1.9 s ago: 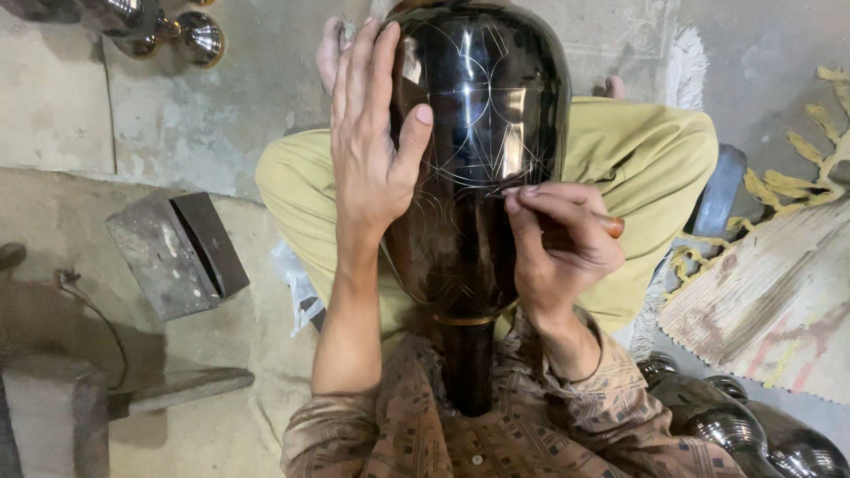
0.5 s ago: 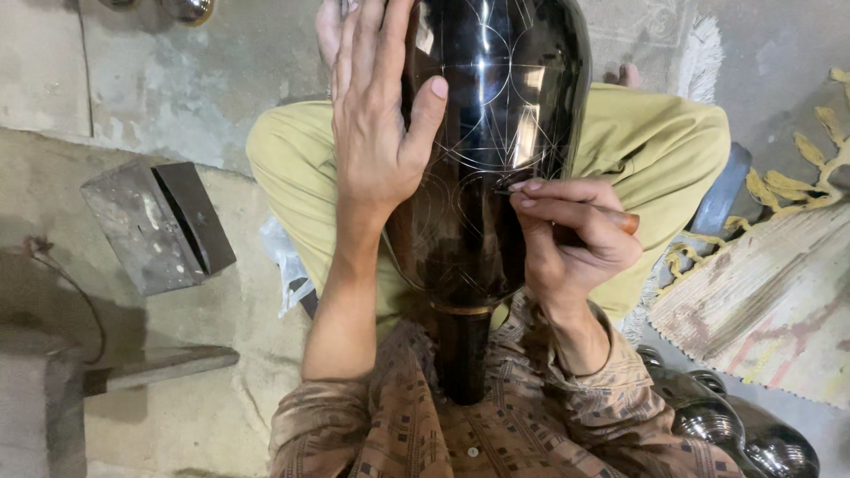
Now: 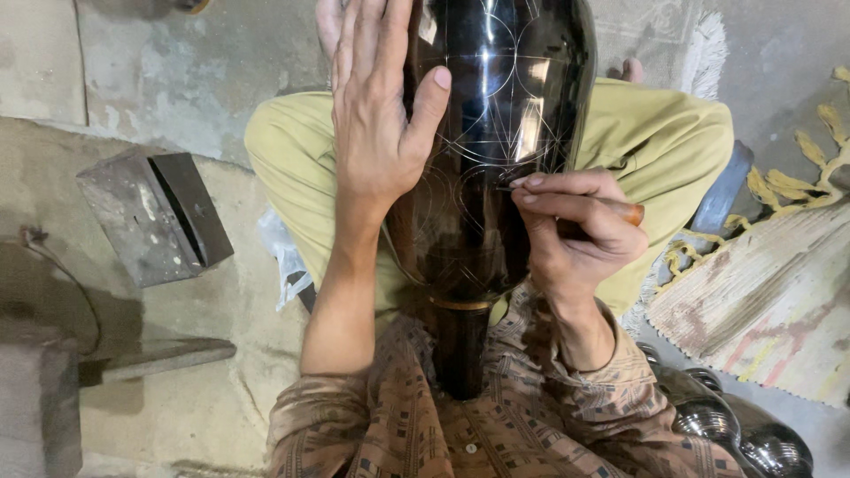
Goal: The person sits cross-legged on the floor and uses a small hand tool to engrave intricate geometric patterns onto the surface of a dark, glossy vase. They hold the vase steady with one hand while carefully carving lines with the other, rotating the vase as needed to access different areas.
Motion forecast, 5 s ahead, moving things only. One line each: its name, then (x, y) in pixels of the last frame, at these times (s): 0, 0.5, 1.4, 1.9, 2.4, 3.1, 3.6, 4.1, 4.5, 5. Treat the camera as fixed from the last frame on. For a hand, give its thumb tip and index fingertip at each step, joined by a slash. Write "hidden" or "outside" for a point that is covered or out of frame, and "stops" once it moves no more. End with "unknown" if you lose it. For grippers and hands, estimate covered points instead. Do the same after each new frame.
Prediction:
engraving tool with orange wooden handle: (579, 200) (578, 199) (575, 211) (577, 219) (593, 146) (584, 140) (584, 144) (592, 156) (598, 173) (593, 195)
left hand: (443, 68)/outside (441, 73)/outside (443, 76)/(398, 10) unknown
right hand: (516, 189)/(526, 200) (519, 189)/(531, 197) (530, 214)/(528, 222) (538, 225)/(533, 232) (531, 166)/(546, 155) (540, 158)/(540, 168) (531, 159)/(536, 172) (540, 171)/(545, 178) (538, 177)/(549, 187) (535, 186)/(548, 193)

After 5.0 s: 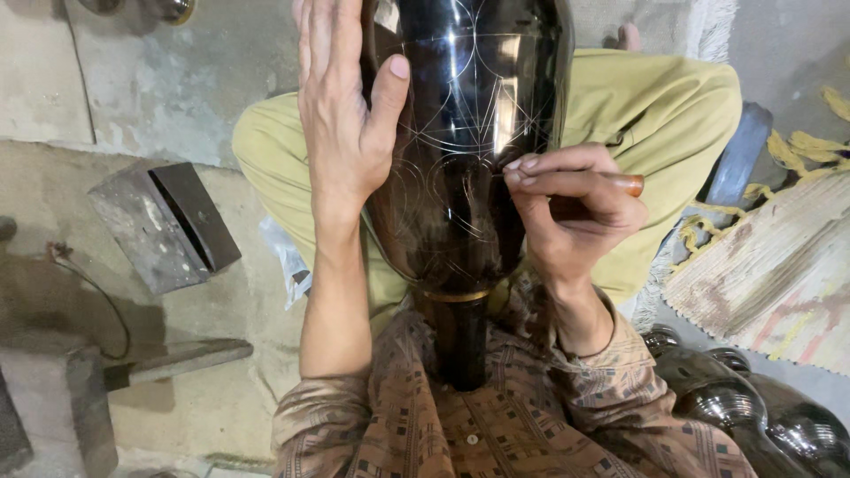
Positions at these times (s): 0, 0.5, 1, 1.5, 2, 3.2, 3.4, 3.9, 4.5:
large glossy black engraved vase: (462, 122) (464, 123) (464, 122) (464, 123) (461, 120) (489, 139) (518, 144) (500, 108) (505, 87)
engraving tool with orange wooden handle: (574, 178) (572, 190) (565, 207) (560, 220) (557, 224) (663, 285) (699, 286) (618, 156) (619, 157)
left hand: (403, 63)/outside (406, 63)/outside (404, 60)/outside (404, 61)/outside (401, 58)/outside (452, 120)/(371, 33) (485, 117)/outside (475, 108)/(394, 1) (476, 102)/outside
right hand: (514, 173)/(526, 180) (515, 185)/(530, 199) (510, 197)/(524, 212) (507, 214)/(518, 226) (509, 224)/(521, 230) (616, 323)/(629, 275) (635, 281)/(647, 254) (579, 144)/(605, 126) (572, 145)/(582, 142)

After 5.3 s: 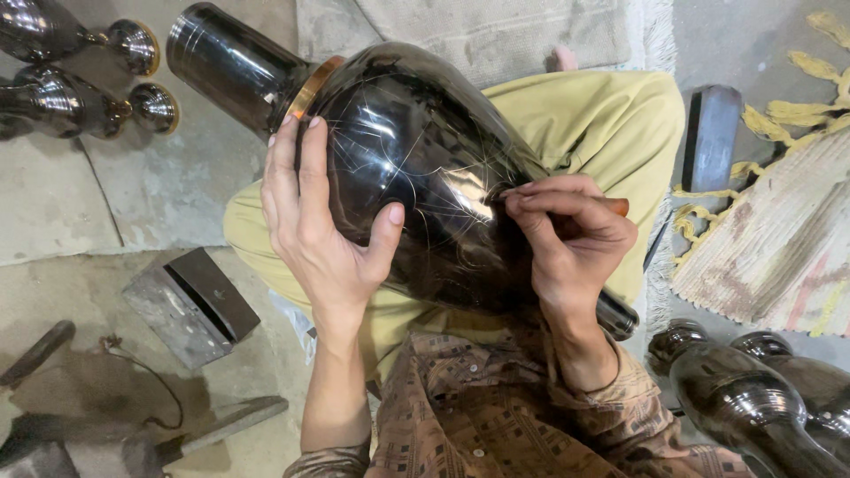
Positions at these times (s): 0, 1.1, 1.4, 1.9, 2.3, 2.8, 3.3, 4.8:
large glossy black engraved vase: (425, 177) (424, 179) (438, 182) (438, 192) (433, 182) (428, 181) (426, 181) (422, 186)
engraving tool with orange wooden handle: (562, 203) (559, 210) (587, 289) (581, 264) (557, 255) (550, 258) (548, 258) (585, 263)
left hand: (404, 197)/(315, 129) (405, 193)/(317, 128) (405, 192)/(318, 127) (401, 204)/(318, 150) (401, 196)/(319, 144) (401, 197)/(321, 142) (400, 196)/(319, 141) (371, 156)/(311, 68)
right hand: (519, 200)/(523, 203) (516, 211)/(521, 217) (552, 268)/(558, 274) (552, 244)/(565, 241) (509, 239)/(520, 239) (501, 241)/(510, 246) (498, 244)/(508, 250) (540, 280)/(556, 235)

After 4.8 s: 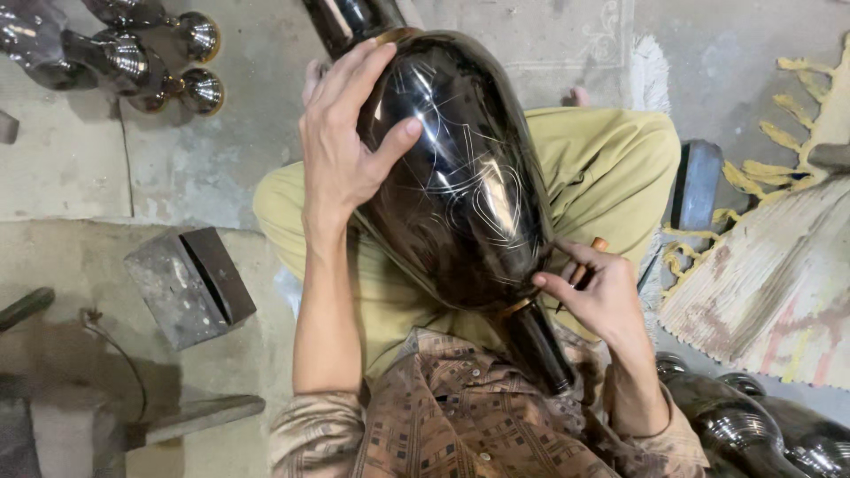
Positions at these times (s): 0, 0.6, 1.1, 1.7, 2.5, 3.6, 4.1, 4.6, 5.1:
large glossy black engraved vase: (452, 170) (444, 157) (440, 161) (428, 169) (422, 155) (415, 157) (413, 162) (416, 166) (424, 161)
engraving tool with orange wooden handle: (580, 270) (568, 285) (542, 300) (574, 214) (517, 194) (515, 183) (511, 184) (509, 186) (516, 186)
left hand: (427, 121)/(388, 45) (555, 308)/(557, 283) (466, 303)/(414, 283) (471, 244)/(363, 177) (473, 248)/(354, 186) (461, 249)/(359, 188) (446, 248)/(359, 190) (443, 253)/(356, 189) (449, 250)/(360, 191)
right hand: (538, 280)/(556, 243) (527, 292)/(541, 249) (487, 312)/(531, 250) (537, 220)/(551, 184) (470, 187)/(475, 185) (472, 194)/(470, 195) (473, 201)/(469, 205) (479, 201)/(469, 213) (482, 207)/(475, 214)

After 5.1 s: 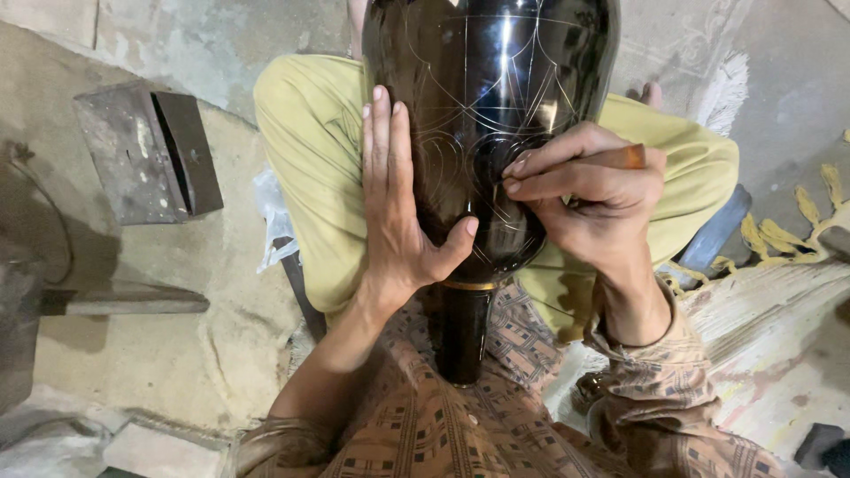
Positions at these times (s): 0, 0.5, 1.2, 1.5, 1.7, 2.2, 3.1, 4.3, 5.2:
large glossy black engraved vase: (485, 104) (485, 104) (489, 106) (486, 105) (489, 107) (491, 121) (492, 143) (490, 136) (492, 129)
engraving tool with orange wooden handle: (575, 169) (574, 174) (579, 184) (578, 185) (582, 195) (627, 199) (611, 184) (593, 146) (594, 151)
left hand: (475, 216)/(393, 112) (473, 217)/(390, 112) (473, 217)/(391, 113) (471, 218)/(387, 114) (473, 217)/(389, 113) (474, 218)/(388, 105) (396, 198)/(376, 92) (441, 185)/(392, 66) (442, 182)/(393, 68)
right hand: (523, 180)/(519, 186) (529, 187)/(523, 198) (545, 207)/(531, 211) (538, 207)/(529, 213) (548, 215)/(535, 220) (611, 192)/(606, 171) (594, 160)/(598, 129) (528, 158)/(543, 140) (528, 156)/(537, 166)

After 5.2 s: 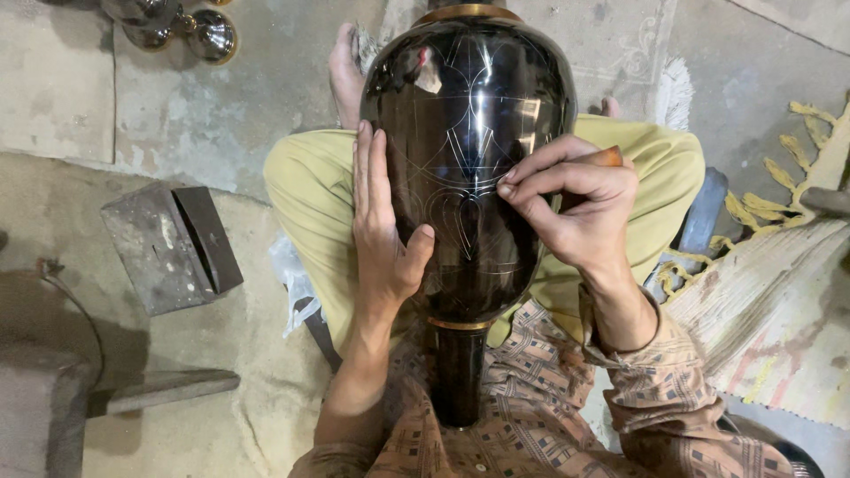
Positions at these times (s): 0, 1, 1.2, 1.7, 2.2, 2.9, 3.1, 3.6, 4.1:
engraving tool with orange wooden handle: (562, 173) (571, 194) (568, 195) (571, 205) (568, 212) (570, 227) (572, 227) (570, 234) (568, 241)
right hand: (506, 186)/(514, 194) (517, 198)/(524, 207) (517, 200)/(521, 204) (515, 204)/(526, 210) (512, 205)/(522, 209) (517, 217)/(527, 225) (519, 214)/(530, 224) (517, 220)/(528, 230) (517, 224)/(527, 232)

